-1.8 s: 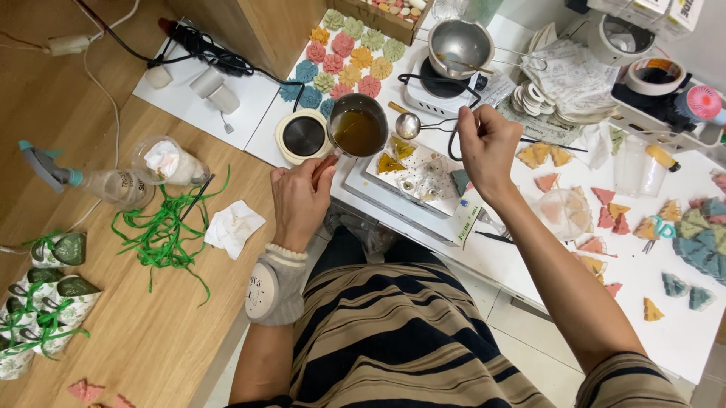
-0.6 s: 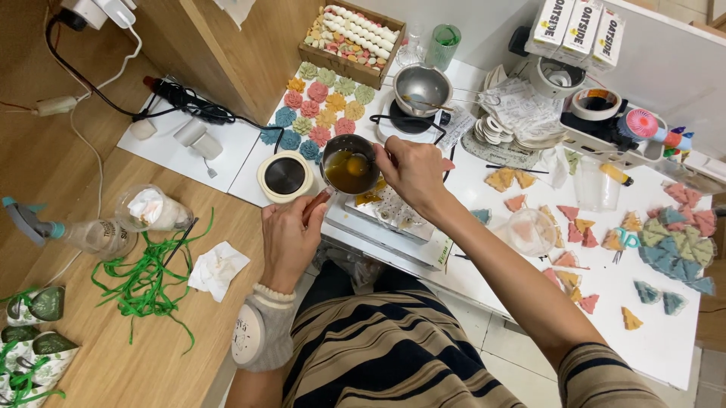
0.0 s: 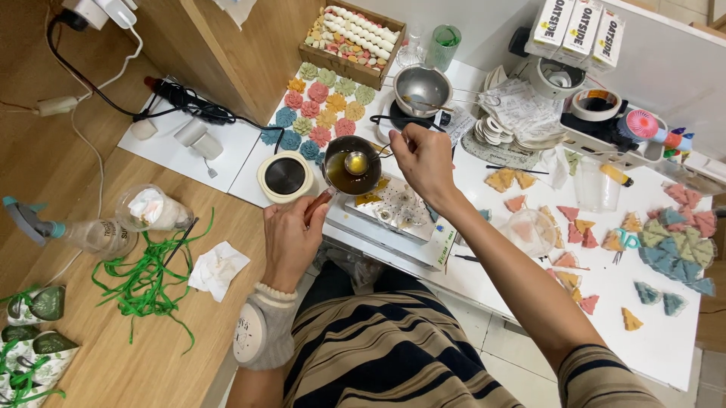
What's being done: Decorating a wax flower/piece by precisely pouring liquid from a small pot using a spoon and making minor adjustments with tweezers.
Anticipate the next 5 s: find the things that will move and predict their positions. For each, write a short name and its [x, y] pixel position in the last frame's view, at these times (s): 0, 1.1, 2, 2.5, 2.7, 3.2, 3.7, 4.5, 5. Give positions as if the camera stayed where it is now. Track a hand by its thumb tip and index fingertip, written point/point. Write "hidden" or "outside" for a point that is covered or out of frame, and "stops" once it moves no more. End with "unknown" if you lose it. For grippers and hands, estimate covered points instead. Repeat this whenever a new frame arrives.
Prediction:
small steel pot with wooden handle: [352, 167] [353, 165] [328, 166] [325, 167] [327, 166] [348, 167] [354, 169] stops
small metal ladle spoon with wire handle: [358, 163] [357, 163] [380, 164] [384, 162] [383, 163] [360, 163] [360, 170] stops
left hand: [325, 206]/[319, 209] [326, 205]/[320, 208] [308, 205]/[304, 204] [306, 205]/[302, 202] [306, 205]/[301, 202] [324, 204]/[318, 206] [328, 206]/[324, 210] stops
right hand: [393, 132]/[404, 147] [392, 131]/[403, 151] [417, 137]/[429, 158] [410, 164]/[426, 180] [407, 169]/[425, 186] [381, 149]/[397, 164] [385, 147]/[398, 163] [394, 138]/[403, 155] [393, 139]/[402, 157]

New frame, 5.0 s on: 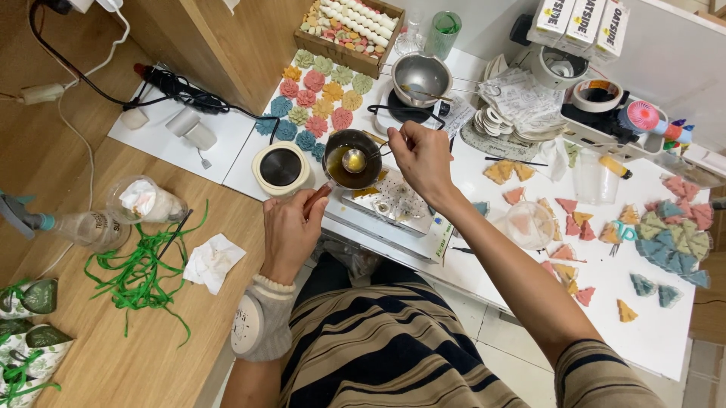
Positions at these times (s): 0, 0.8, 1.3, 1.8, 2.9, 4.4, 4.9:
small steel pot with wooden handle: [353, 160] [351, 160] [349, 160] [326, 155] [345, 158] [384, 164] [415, 169]
small metal ladle spoon with wire handle: [356, 161] [355, 160] [363, 154] [381, 153] [367, 150] [391, 172] [415, 172]
left hand: [325, 198]/[322, 201] [324, 200]/[319, 201] [324, 199]/[319, 203] [304, 197]/[301, 192] [319, 198]/[315, 200] [351, 202]/[346, 202] [378, 204]/[373, 204]
right hand: [391, 130]/[400, 147] [390, 129]/[399, 147] [401, 122]/[413, 142] [416, 128]/[427, 149] [421, 125]/[431, 150] [429, 151]/[419, 167] [466, 138]/[455, 157]

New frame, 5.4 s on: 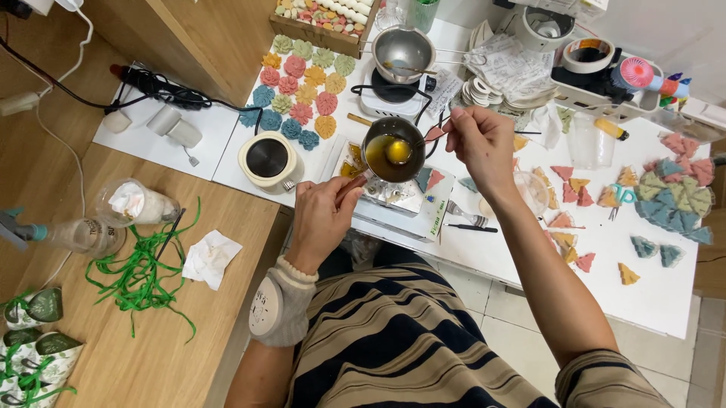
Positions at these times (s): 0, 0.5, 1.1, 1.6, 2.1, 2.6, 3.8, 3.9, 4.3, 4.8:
small steel pot with wooden handle: [394, 150] [368, 142] [327, 140] [344, 141] [377, 145] [379, 145] [329, 137] [327, 137] [292, 132] [268, 145]
small metal ladle spoon with wire handle: [402, 150] [403, 147] [408, 154] [408, 141] [384, 147] [387, 157] [407, 149] [405, 146] [298, 137] [273, 146]
left hand: [361, 191]/[354, 189] [340, 182]/[334, 184] [304, 183]/[299, 181] [317, 182]/[311, 181] [347, 186]/[341, 184] [349, 186]/[344, 184] [303, 182]/[299, 181] [301, 181]/[298, 178] [268, 175]/[268, 177] [247, 179]/[245, 178]
right hand: [457, 109]/[446, 132] [462, 104]/[452, 127] [445, 145]/[441, 160] [474, 131]/[460, 147] [418, 119]/[415, 141] [436, 112]/[430, 136] [449, 155]/[447, 168] [459, 139]/[451, 153] [326, 94]/[325, 114] [288, 104]/[293, 99]

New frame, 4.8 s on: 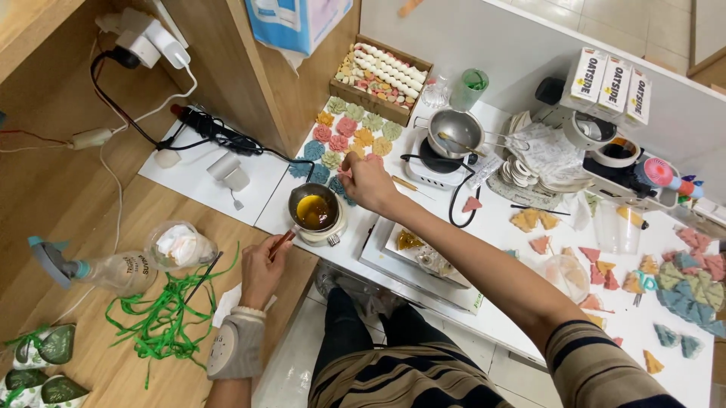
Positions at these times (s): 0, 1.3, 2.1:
left hand: [291, 241]/[286, 239] [264, 232]/[257, 232] [257, 405]/[325, 298]
right hand: [342, 174]/[347, 168] [421, 199]/[425, 212] outside/[298, 386]

